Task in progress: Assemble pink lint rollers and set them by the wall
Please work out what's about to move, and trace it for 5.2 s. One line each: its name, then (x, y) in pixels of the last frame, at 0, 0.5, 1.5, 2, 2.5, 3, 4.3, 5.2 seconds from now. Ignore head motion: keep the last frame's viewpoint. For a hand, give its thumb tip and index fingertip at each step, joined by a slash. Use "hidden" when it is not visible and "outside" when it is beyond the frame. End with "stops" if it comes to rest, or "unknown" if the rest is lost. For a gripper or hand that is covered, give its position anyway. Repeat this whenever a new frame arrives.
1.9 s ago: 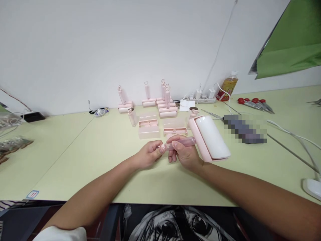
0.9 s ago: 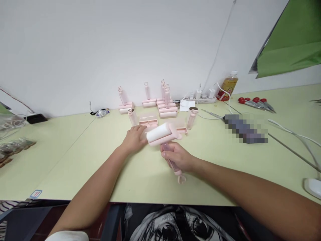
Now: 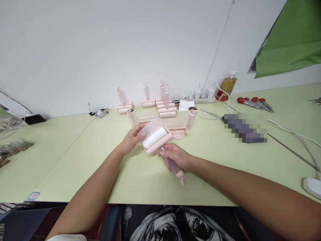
pink lint roller: (161, 144) (161, 144) (162, 129) (146, 99) (149, 104) stops
translucent roller cover: (152, 128) (154, 135) hidden hidden hidden hidden hidden hidden
white adhesive roll: (191, 114) (191, 114) (191, 114) (191, 114) (191, 114) (191, 114) (173, 83) (151, 147)
left hand: (147, 133)/(150, 127) (150, 140)/(152, 136) (159, 133)/(161, 122) (142, 105)/(143, 98) (147, 109)/(146, 103) (152, 106)/(147, 101) (176, 87)/(174, 90) (161, 146)/(157, 137)
right hand: (159, 153)/(161, 156) (159, 152)/(162, 157) (165, 142)/(163, 151) (160, 152)/(160, 155) (158, 155)/(158, 156) (159, 156)/(158, 156) (165, 146)/(165, 147) (173, 144)/(173, 149)

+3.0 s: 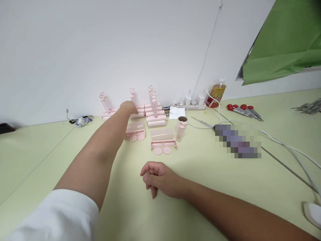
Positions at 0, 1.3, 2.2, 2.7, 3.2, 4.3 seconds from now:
white adhesive roll: (181, 124) (158, 93) (134, 169) (143, 166) (143, 166) (140, 157)
round pink end cap: (158, 151) hidden hidden (154, 159) (153, 162) hidden
left hand: (141, 114)/(135, 108) (164, 96)/(161, 99) (146, 167)/(143, 154) (152, 178)/(153, 160) (153, 176)/(154, 159) (150, 162)/(146, 151)
right hand: (144, 180)/(143, 179) (151, 165)/(152, 165) (161, 161)/(161, 167) (153, 155)/(149, 149) (152, 154)/(145, 158) (149, 168)/(149, 142)

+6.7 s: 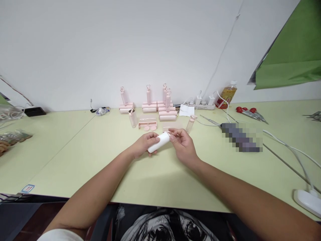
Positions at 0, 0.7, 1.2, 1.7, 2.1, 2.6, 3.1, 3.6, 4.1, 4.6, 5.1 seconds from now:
white adhesive roll: (159, 142) (158, 143) (157, 141) (154, 139) (149, 135) (147, 133) (143, 130) (154, 141) (155, 144) (155, 146) (158, 143)
pink roller frame: hidden hidden hidden (174, 134) (168, 136) (160, 137) (164, 160) (161, 155) (161, 154) (160, 154) (162, 150)
left hand: (161, 139)/(159, 140) (164, 143)/(162, 143) (162, 139)/(161, 139) (158, 136)/(158, 125) (154, 130)/(152, 121) (152, 129)/(149, 120) (147, 125)/(144, 118) (160, 134)/(158, 130) (162, 137)/(160, 133) (160, 144)/(163, 134) (164, 148)/(165, 137)
right hand: (170, 135)/(173, 137) (168, 138)/(171, 140) (171, 138)/(179, 120) (163, 144)/(164, 128) (162, 150)/(157, 136) (169, 146)/(164, 142) (166, 144)/(164, 143) (163, 143)/(166, 144) (164, 140)/(163, 144) (163, 142)/(162, 145) (163, 142)/(167, 147)

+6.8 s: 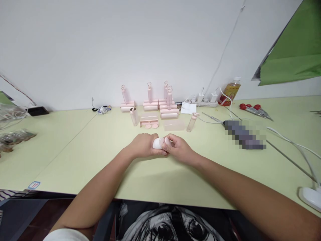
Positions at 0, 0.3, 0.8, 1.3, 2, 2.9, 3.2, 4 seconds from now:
white adhesive roll: (159, 143) (158, 142) (159, 139) (153, 132) (154, 132) (145, 131) (147, 133) (147, 133)
pink roller frame: hidden (165, 143) (165, 139) (157, 137) (158, 137) (151, 132) (152, 134) (153, 135)
translucent pink handle: (192, 123) (192, 123) (192, 123) (192, 123) (192, 123) (163, 137) stops
pink heart-loop handle cap: (195, 115) (195, 115) (195, 115) (195, 115) (209, 108) (171, 142) (170, 145) (167, 146)
left hand: (167, 154)/(156, 146) (165, 150)/(155, 145) (167, 146)/(158, 141) (161, 135)/(156, 134) (162, 135)/(156, 134) (150, 123)/(151, 128) (153, 125)/(153, 131) (155, 126)/(153, 131)
right hand: (161, 146)/(167, 146) (161, 148)/(164, 144) (165, 141)/(163, 135) (190, 120)/(199, 108) (208, 108)/(202, 109) (169, 145)/(173, 151) (169, 147)/(171, 152) (167, 147)/(171, 151)

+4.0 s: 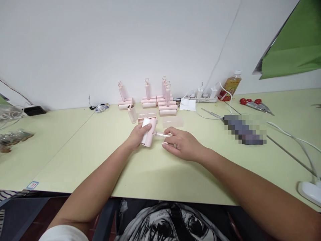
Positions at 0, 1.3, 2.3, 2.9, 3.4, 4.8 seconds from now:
white adhesive roll: (145, 131) (152, 129) hidden (132, 142) (131, 141) (131, 134)
pink roller frame: (151, 133) (156, 136) (145, 153) (140, 144) (137, 136) (136, 135)
pink heart-loop handle cap: (166, 143) (167, 144) (172, 129) (161, 146) (161, 147) (163, 141)
left hand: (153, 124)/(151, 129) (159, 131)/(155, 125) (151, 143)/(149, 144) (159, 150)/(156, 151) (158, 150)/(154, 151) (159, 141)/(161, 138)
right hand: (165, 145)/(169, 149) (166, 145)/(170, 151) (171, 128)/(174, 132) (161, 150)/(165, 150) (160, 149)/(165, 155) (161, 137)/(165, 147)

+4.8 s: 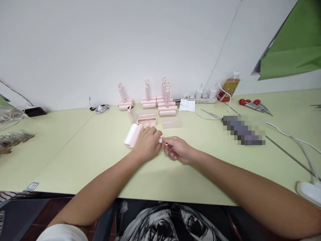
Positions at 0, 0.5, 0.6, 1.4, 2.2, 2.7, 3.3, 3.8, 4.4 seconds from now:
white adhesive roll: (131, 135) (132, 118) (134, 113) (161, 121) (163, 126) (164, 127) (164, 127) (164, 129) (146, 104)
pink roller frame: (136, 136) (139, 122) (139, 118) (158, 127) (159, 132) (160, 132) (162, 132) (162, 130) (146, 104)
translucent pink handle: hidden (151, 131) (150, 131) hidden (151, 137) (151, 138) (152, 143) (150, 122) (143, 91)
pink heart-loop handle cap: (163, 141) (163, 139) (159, 142) hidden hidden hidden (142, 156) (142, 118) (142, 81)
translucent roller cover: (172, 123) (172, 123) (172, 123) hidden (169, 120) (167, 123) (166, 125) hidden hidden
left hand: (159, 142)/(161, 139) (155, 125)/(153, 131) (153, 125)/(150, 126) (156, 134)/(155, 130) (159, 135)/(157, 137) (160, 136)/(158, 137) (159, 132)/(159, 135) (154, 126)/(152, 122) (146, 93)/(144, 91)
right hand: (161, 138)/(165, 147) (160, 139)/(159, 146) (159, 145)/(158, 148) (174, 133)/(172, 125) (175, 124)/(175, 123) (172, 127)/(171, 123) (170, 128)/(167, 127) (175, 123)/(164, 131) (166, 130)/(161, 133)

